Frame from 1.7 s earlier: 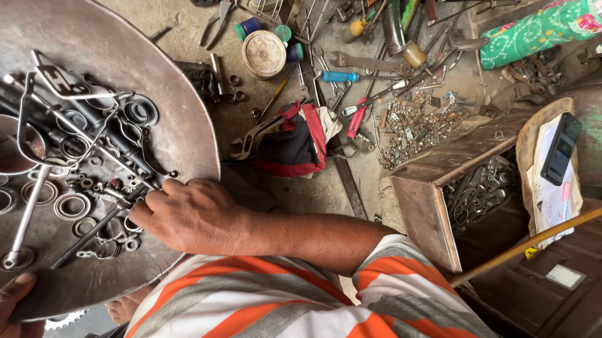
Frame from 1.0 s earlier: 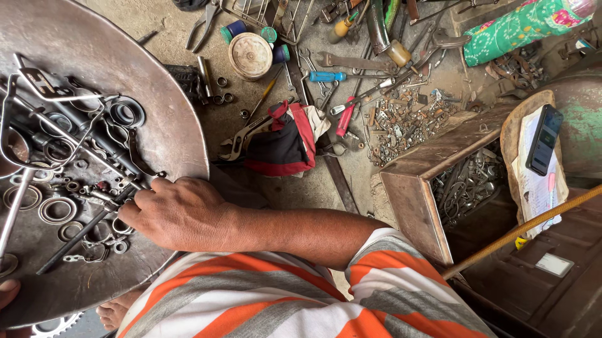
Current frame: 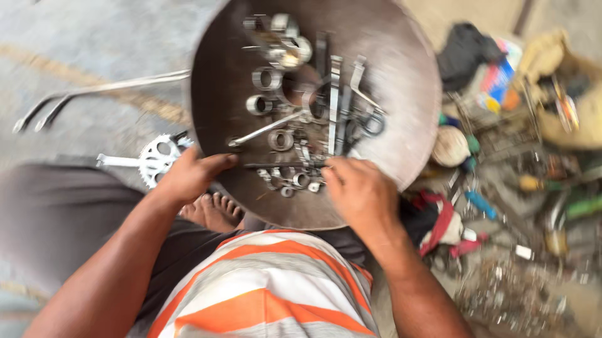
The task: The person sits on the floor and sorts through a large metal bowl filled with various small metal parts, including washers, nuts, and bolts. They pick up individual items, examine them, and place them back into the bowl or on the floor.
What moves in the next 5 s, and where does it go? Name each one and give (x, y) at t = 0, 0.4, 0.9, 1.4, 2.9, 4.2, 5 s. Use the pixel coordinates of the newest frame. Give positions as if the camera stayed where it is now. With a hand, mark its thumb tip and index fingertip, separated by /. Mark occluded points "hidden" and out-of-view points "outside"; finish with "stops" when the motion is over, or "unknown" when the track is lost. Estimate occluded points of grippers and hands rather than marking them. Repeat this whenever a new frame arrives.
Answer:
large metal bowl of small parts: (315, 108) (328, 103) (325, 104) (330, 105) (319, 108) (330, 105) (330, 102)
chrome brake rod with U-shaped stirrup: (303, 113) (318, 111) (320, 113) (331, 68) (327, 81) (323, 87) (348, 50)
round metal bell dome: (301, 86) (311, 84) (314, 86) (315, 87) (309, 88) (313, 92) (338, 64)
curved shiny metal bracket: (273, 38) (288, 41) (293, 43) (300, 40) (303, 61) (294, 50) (321, 18)
left hand: (231, 159)/(233, 156) (246, 158)/(249, 146) (248, 161)/(250, 143) (250, 160)/(255, 145) (242, 161)/(247, 148) (249, 159)/(253, 146) (252, 157)/(259, 144)
right hand: (326, 170)/(330, 162) (334, 123)/(340, 105) (336, 130)/(344, 118) (341, 93)/(355, 94) (362, 193)/(350, 183) (340, 130)/(342, 117) (346, 61)/(353, 64)

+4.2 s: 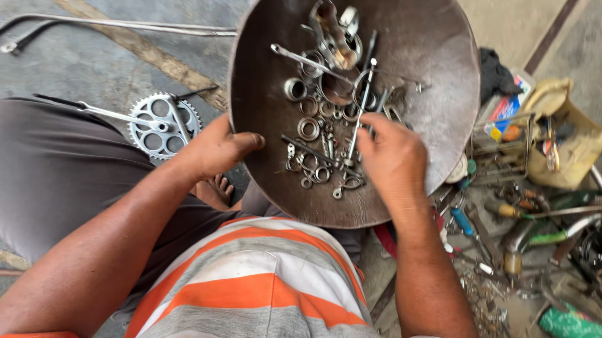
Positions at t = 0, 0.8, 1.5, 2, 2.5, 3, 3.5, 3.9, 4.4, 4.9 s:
large metal bowl of small parts: (354, 101) (355, 99) (351, 103) (339, 100) (346, 101) (350, 103) (348, 102) stops
chrome brake rod with U-shaped stirrup: (351, 82) (386, 50) (415, 53) (406, 65) (409, 65) (418, 37) (415, 62) (421, 67) (416, 72) (381, 91)
round metal bell dome: (339, 84) (371, 62) (391, 66) (368, 75) (363, 52) (398, 28) (393, 42) (384, 50) (379, 51) (376, 52)
curved shiny metal bracket: (331, 36) (367, 9) (342, 54) (325, 62) (324, 63) (368, 25) (336, 30) (338, 37) (330, 45) (326, 49)
right hand: (359, 129)/(364, 117) (381, 60)/(386, 66) (393, 66)/(393, 65) (368, 109)/(378, 92) (347, 94)/(347, 86) (365, 61)/(367, 45) (352, 84)/(358, 61) (377, 135)/(374, 126) (372, 144)/(367, 135) (361, 147)/(369, 139)

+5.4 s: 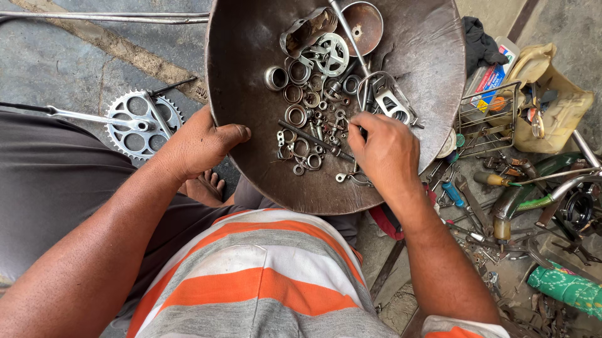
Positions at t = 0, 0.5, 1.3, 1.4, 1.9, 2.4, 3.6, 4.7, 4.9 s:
large metal bowl of small parts: (335, 84) (336, 84) (337, 83) (336, 83) (336, 83) (337, 84) (320, 82) (485, 17) (474, 14)
chrome brake rod with U-shaped stirrup: (367, 72) (363, 74) (363, 75) (363, 77) (370, 73) (368, 72) (341, 71) hidden hidden
round metal bell dome: (359, 28) (357, 28) (358, 29) (358, 29) (361, 23) (358, 25) (335, 25) hidden hidden
curved shiny metal bracket: (308, 31) (305, 32) (305, 33) (305, 33) (307, 34) (307, 36) (274, 33) hidden hidden
left hand: (244, 132)/(248, 114) (242, 133)/(246, 116) (241, 134)/(244, 117) (241, 134)/(244, 117) (243, 134)/(247, 118) (246, 132)/(250, 115) (220, 130)/(226, 123) (288, 173)/(299, 160) (330, 136)/(337, 135)
right hand: (351, 128)/(357, 125) (329, 136)/(316, 129) (335, 123)/(325, 106) (334, 121)/(324, 110) (354, 106)/(344, 73) (333, 107)/(331, 83) (379, 176)/(378, 190) (455, 48)/(418, 64) (431, 80)/(407, 95)

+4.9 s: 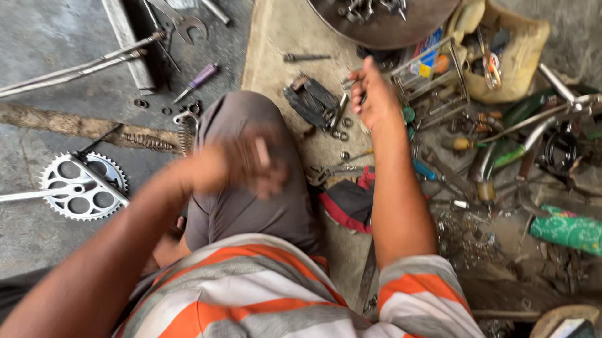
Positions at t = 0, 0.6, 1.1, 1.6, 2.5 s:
left hand: (263, 151)/(279, 144) (179, 141)/(173, 130) (194, 180)/(191, 162) (184, 190)/(182, 181) (172, 142)/(181, 130)
right hand: (370, 54)/(352, 76) (310, 136)/(306, 130) (323, 102)/(319, 97) (314, 127)/(317, 117) (278, 117)/(295, 78)

